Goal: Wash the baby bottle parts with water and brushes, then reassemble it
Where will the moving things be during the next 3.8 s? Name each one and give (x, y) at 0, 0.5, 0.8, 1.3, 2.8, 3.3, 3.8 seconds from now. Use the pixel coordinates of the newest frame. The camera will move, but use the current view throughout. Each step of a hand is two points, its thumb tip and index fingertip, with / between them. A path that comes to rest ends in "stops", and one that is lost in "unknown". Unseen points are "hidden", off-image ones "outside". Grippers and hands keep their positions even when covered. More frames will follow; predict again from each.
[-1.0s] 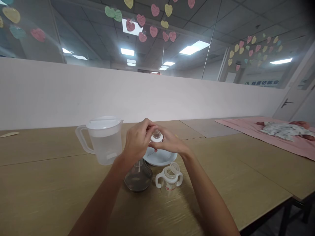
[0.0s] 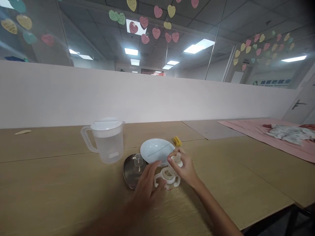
baby bottle with white handles: (167, 179) (166, 179) (165, 181) (164, 184) (163, 185) (162, 184) (161, 182)
white screw collar ring: (178, 163) (168, 172) (167, 172) (165, 173) stops
clear silicone nipple: (178, 157) (168, 167) (168, 167) (166, 168) (164, 169) (164, 168) (164, 166)
left hand: (163, 174)/(162, 157) (168, 185)/(161, 166) (165, 185)/(161, 167) (166, 185)/(159, 166) (166, 186)/(157, 164) (164, 185)/(158, 173) (164, 185)/(159, 167)
right hand: (168, 155)/(168, 157) (164, 172)/(167, 159) (165, 175)/(166, 164) (170, 174)/(166, 163) (170, 172)/(167, 166) (171, 177)/(168, 176) (166, 172)/(164, 162)

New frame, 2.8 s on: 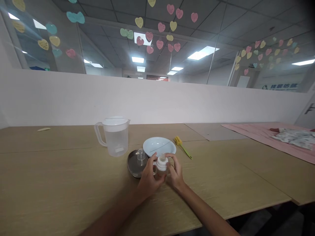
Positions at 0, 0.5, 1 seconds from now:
left hand: (163, 174)/(157, 154) (162, 173)/(157, 162) (162, 173)/(158, 157)
right hand: (168, 162)/(165, 157) (168, 165)/(165, 164) (164, 161)/(162, 153)

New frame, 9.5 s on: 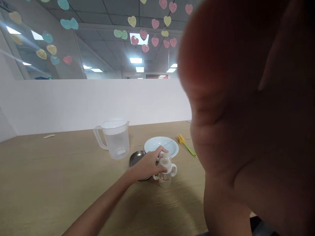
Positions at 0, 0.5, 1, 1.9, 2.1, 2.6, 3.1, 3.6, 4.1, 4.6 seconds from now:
clear bottle cap: hidden (162, 155) (161, 156) (160, 151) (161, 146) (168, 151) hidden hidden hidden hidden

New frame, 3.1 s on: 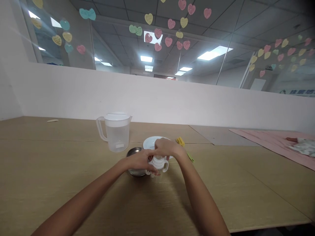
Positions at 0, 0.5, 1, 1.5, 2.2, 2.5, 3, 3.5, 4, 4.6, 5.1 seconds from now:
white screw collar ring: (158, 159) (157, 159) (156, 159) (155, 160) (157, 157) (163, 142) (177, 121) (178, 124) (160, 133) (159, 134) (156, 143)
clear silicone nipple: hidden hidden hidden hidden (158, 152) (163, 137) (180, 120) (181, 122) (161, 130) (163, 132) (172, 144)
bottle straw with white ends: hidden hidden hidden hidden hidden (157, 158) (163, 137) (163, 149) hidden hidden hidden
left hand: (159, 174)/(158, 163) (158, 174)/(155, 163) (159, 173)/(157, 165) (156, 171)/(154, 167) (156, 172)/(158, 162) (158, 159)/(161, 144) (164, 136)/(165, 138) (162, 150)/(163, 149) (169, 136)/(168, 126) (168, 140)/(166, 123) (158, 148)/(159, 134)
right hand: (150, 156)/(158, 156) (153, 166)/(152, 153) (152, 168)/(153, 156) (157, 165)/(150, 160) (162, 151)/(158, 152) (169, 136)/(165, 136) (185, 120)/(183, 119) (184, 120)/(183, 119) (161, 126)/(163, 127) (164, 131)/(161, 128) (170, 146)/(173, 144)

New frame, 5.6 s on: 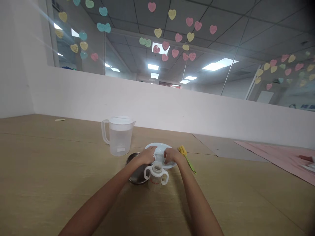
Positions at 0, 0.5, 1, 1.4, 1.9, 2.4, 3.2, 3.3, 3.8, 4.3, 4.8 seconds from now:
clear silicone nipple: (168, 156) (161, 160) (161, 160) (161, 160) hidden hidden hidden hidden hidden hidden hidden
translucent lidded pitcher: (121, 136) (121, 136) (121, 136) (128, 127) (142, 133) (142, 135) (141, 134) (140, 133) (138, 131) (139, 133) (140, 137)
left hand: (153, 157)/(159, 147) (115, 119)/(108, 117) (127, 126)/(107, 117) (136, 128)/(122, 110) (153, 147)/(153, 123) (154, 152)/(157, 127) (152, 151)/(158, 127) (152, 151)/(158, 127) (149, 147)/(157, 125) (151, 145)/(150, 118) (150, 155)/(156, 124)
right hand: (167, 163)/(165, 158) (181, 151)/(179, 151) (179, 153)/(175, 151) (179, 151)/(175, 150) (178, 156)/(175, 155) (177, 157)/(175, 156) stops

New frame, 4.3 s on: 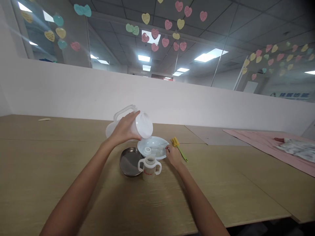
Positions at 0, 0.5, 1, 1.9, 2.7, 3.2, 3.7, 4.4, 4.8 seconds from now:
bottle straw with white ends: hidden hidden hidden hidden hidden hidden hidden (152, 147) (153, 137)
translucent lidded pitcher: (130, 128) (130, 132) (134, 136) (114, 129) (111, 136) stops
yellow sponge brush with green handle: (179, 149) (179, 149) (179, 149) (179, 149) (179, 149) (179, 149) (180, 147) (178, 142) (176, 133)
left hand: (143, 139)/(140, 113) (141, 149)/(146, 118) (142, 151)/(149, 121) (126, 123)/(107, 105) (118, 128)/(92, 110) (155, 145)/(155, 146) (156, 156)/(158, 157) (151, 145)/(154, 146) (151, 134)/(153, 137)
right hand: (168, 149)/(166, 149) (169, 149)/(166, 149) (168, 149)/(166, 149) (168, 150)/(166, 149) (168, 149)/(166, 149) (178, 152)/(177, 149) (179, 155)/(179, 151) (178, 149)/(181, 143) (178, 143)/(177, 141)

